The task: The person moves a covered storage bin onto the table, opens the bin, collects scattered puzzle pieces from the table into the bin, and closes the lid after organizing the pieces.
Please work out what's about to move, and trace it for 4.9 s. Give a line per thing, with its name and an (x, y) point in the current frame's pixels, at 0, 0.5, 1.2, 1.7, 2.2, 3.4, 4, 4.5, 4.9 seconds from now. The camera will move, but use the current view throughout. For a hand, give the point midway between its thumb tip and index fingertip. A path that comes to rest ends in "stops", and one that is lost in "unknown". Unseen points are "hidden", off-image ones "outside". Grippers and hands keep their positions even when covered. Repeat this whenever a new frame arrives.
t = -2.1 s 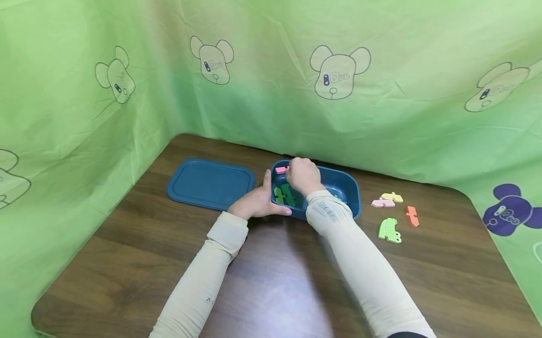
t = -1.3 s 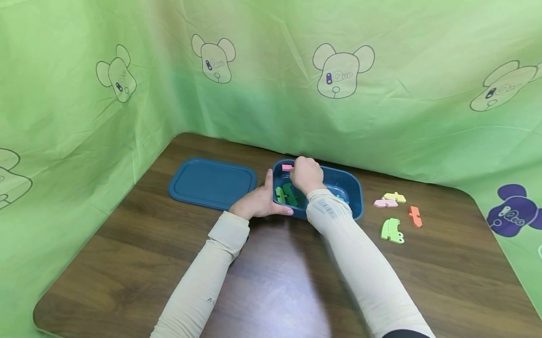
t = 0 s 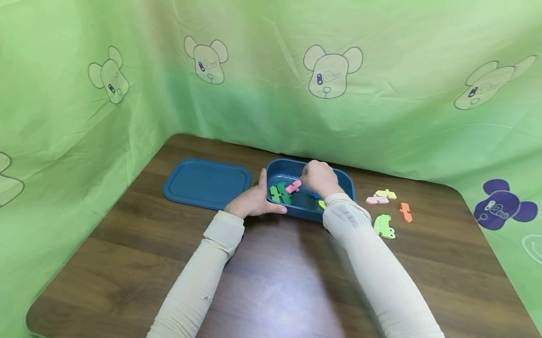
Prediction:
orange puzzle piece: (406, 212) (406, 212) (406, 212) (408, 210) (406, 206) (333, 177) (320, 175) stops
right hand: (320, 180) (351, 185) (430, 219) (428, 222) (425, 217) (356, 184) (342, 180) (339, 178) (338, 177)

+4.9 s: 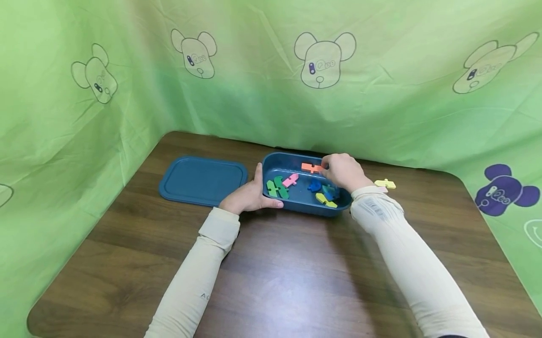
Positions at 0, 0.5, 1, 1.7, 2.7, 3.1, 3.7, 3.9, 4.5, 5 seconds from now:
pale pink puzzle piece: (378, 190) (378, 190) (378, 190) (378, 190) (378, 190) (378, 190) (378, 190) (378, 190) (381, 198) (385, 200)
right hand: (335, 170) (334, 169) (335, 168) (336, 168) (334, 176) (354, 175) (402, 194) (407, 197) (402, 200) (410, 207)

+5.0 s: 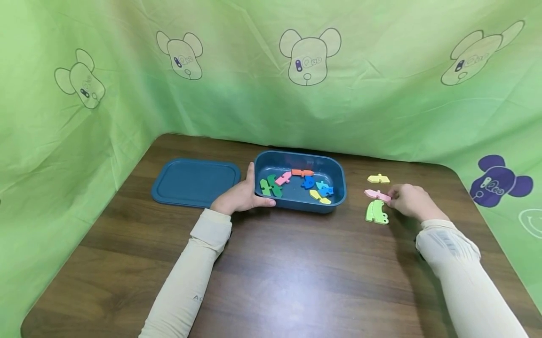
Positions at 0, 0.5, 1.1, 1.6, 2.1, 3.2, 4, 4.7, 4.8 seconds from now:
pale pink puzzle piece: (378, 195) (382, 195) (377, 182) (359, 173) (342, 167) (311, 175) (301, 179) stops
right hand: (403, 202) (406, 202) (401, 189) (385, 178) (366, 174) (336, 178) (326, 181) (322, 182) (322, 182)

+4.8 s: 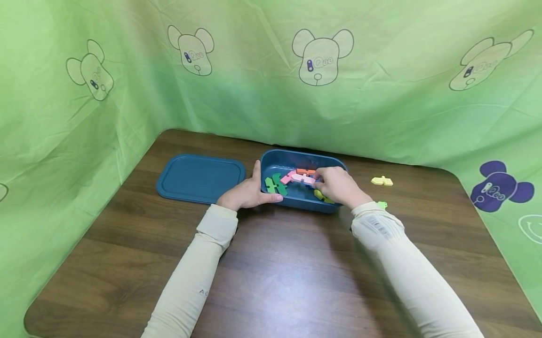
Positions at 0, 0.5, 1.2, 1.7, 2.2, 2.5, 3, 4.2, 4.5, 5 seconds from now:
pale yellow puzzle piece: (382, 180) (382, 180) (382, 181) (382, 181) (382, 184) (383, 186) (380, 180) (347, 165) (344, 165) (337, 165)
right hand: (327, 182) (330, 180) (384, 173) (405, 185) (403, 187) (403, 191) (399, 186) (367, 170) (364, 169) (356, 169)

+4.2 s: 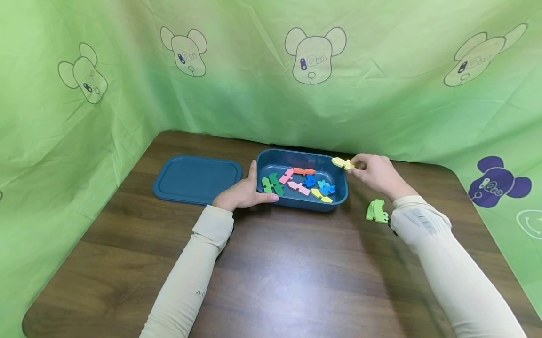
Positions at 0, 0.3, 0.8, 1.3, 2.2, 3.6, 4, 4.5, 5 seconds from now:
pale yellow puzzle piece: (343, 163) (340, 163) (333, 164) (332, 163) (330, 166) (323, 175) stops
right hand: (363, 168) (360, 167) (352, 167) (351, 166) (351, 168) (346, 164) (355, 168) (383, 184) (399, 209)

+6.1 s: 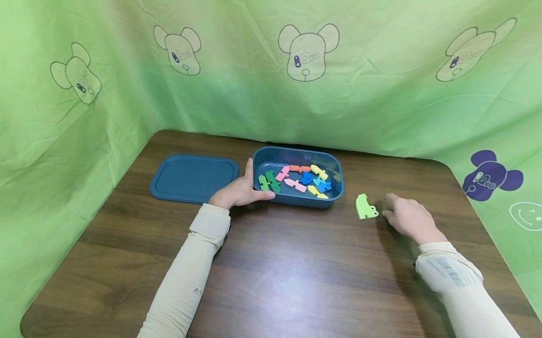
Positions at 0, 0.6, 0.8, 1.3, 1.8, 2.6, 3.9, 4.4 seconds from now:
light green crocodile head puzzle piece: (365, 207) (362, 205) (359, 205) (362, 207) (358, 204) (362, 197) (351, 173) (334, 164)
right hand: (394, 207) (377, 219) (382, 221) (388, 221) (383, 213) (389, 203) (377, 180) (358, 171)

